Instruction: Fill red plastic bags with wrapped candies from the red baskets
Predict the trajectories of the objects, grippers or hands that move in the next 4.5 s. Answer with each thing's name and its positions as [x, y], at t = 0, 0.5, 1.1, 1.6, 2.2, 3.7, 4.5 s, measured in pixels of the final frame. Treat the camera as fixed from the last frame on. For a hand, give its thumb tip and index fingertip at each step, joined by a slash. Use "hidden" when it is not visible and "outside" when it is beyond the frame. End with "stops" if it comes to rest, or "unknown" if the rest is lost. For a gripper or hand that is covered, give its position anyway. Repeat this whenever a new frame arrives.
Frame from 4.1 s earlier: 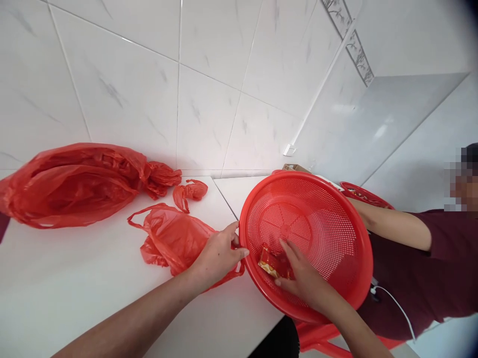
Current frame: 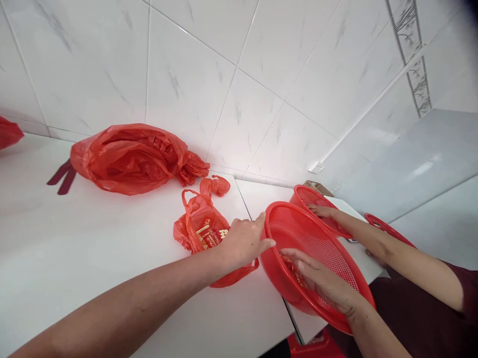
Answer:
small red plastic bag: [208, 235] [208, 235] [202, 241] [201, 237] [197, 231] [164, 250] [201, 209]
handful of small red wrapped candies: [296, 271] [299, 258] [189, 248] [189, 248] [189, 248] hidden hidden
left hand: [276, 241]/[266, 222] [198, 194]/[193, 175] [192, 215]/[186, 195] [184, 210]/[180, 198] [173, 199]/[174, 203] [141, 124]/[150, 139] [184, 192]/[189, 195]
right hand: [296, 262]/[282, 252] [296, 256]/[292, 245] [230, 231]/[232, 218] [238, 220]/[232, 222] [232, 230]/[245, 216] [284, 187]/[280, 189] [233, 188]/[224, 187]

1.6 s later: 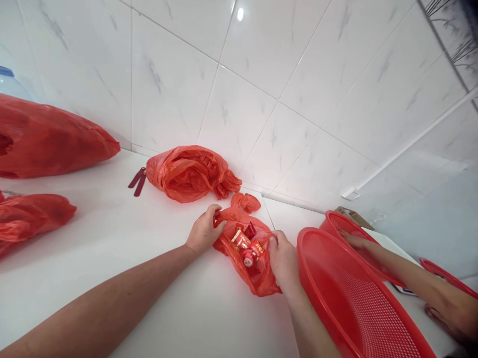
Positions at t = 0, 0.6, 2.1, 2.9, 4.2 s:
small red plastic bag: [248, 251] [245, 246] [248, 243] [242, 231] [231, 249]
left hand: [224, 221]/[221, 210] [217, 210]/[217, 213] [227, 156]/[225, 165] [229, 205]/[231, 208] [233, 216]/[241, 227]
right hand: [273, 239]/[266, 240] [267, 248]/[278, 236] [329, 214]/[324, 215] [272, 207]/[264, 205] [239, 222]/[234, 229]

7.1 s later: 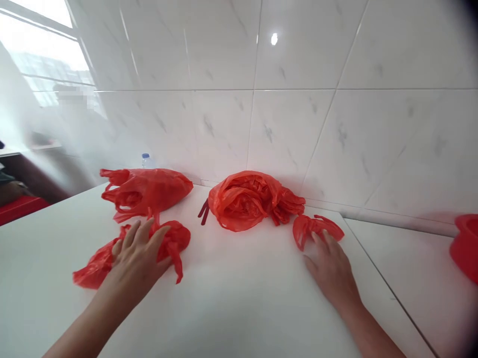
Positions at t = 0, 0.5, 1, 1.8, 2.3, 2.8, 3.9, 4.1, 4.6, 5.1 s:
small red plastic bag: [317, 229] [319, 233] [309, 281] [345, 287] [344, 307] [328, 288] [324, 300] [316, 286] [321, 294] [325, 303]
left hand: [166, 250]/[173, 231] [277, 282]/[279, 248] [308, 291]/[314, 263] [294, 256]/[286, 258] [318, 300]/[329, 278] [287, 255]/[283, 253] [316, 295]/[330, 307] [285, 272]/[295, 264] [318, 295]/[320, 295] [298, 295]/[319, 291]
right hand: [307, 253]/[314, 233] [308, 258]/[308, 245] [334, 297]/[320, 297] [398, 291]/[388, 291] [372, 289]/[366, 296] [388, 305]/[394, 293] [333, 334]/[323, 317] [348, 330]/[349, 336] [344, 316]/[332, 291] [359, 301]/[346, 284]

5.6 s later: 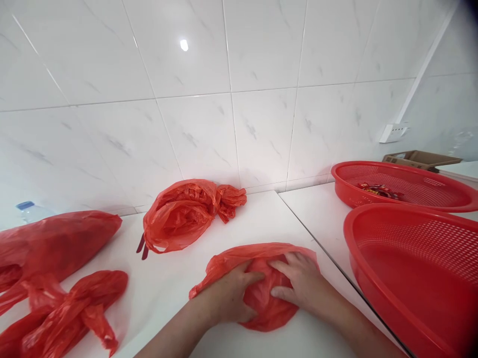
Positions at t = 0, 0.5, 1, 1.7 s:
small red plastic bag: [260, 280] [260, 258] [256, 260] [258, 263]
left hand: [251, 306]/[266, 282] [238, 254]/[241, 241] [270, 304]/[272, 306] [258, 289]/[270, 284]
right hand: [273, 291]/[267, 266] [277, 286]/[281, 279] [274, 267]/[270, 252] [285, 257]/[277, 255]

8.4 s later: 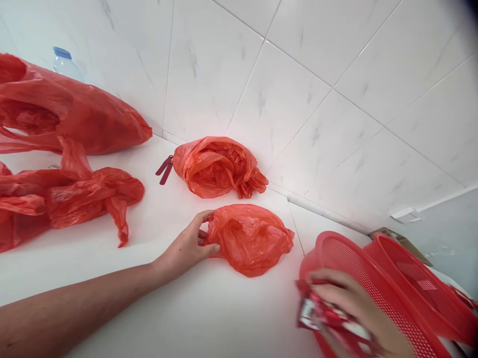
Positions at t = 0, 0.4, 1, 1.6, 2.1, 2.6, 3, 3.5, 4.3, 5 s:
small red plastic bag: [249, 239] [254, 241] [257, 232] [258, 234] [255, 234] [258, 236] [256, 239] [251, 233] [282, 243] [314, 251]
bunch of red and white candy packets: hidden [240, 242] [247, 236] [247, 236] [247, 236] [247, 236] [247, 236] [247, 236] [247, 236] hidden
red candy packet with white dots: hidden hidden hidden hidden hidden [373, 311] [299, 268] [242, 227] [242, 227] hidden
left hand: [217, 244]/[217, 215] [213, 239]/[212, 214] [216, 228]/[213, 224] [216, 231]/[216, 224] [217, 233]/[217, 224] [219, 235]/[218, 227] [219, 236]/[219, 228] [217, 232]/[218, 230] [264, 196]/[270, 166] [264, 125]/[257, 134]

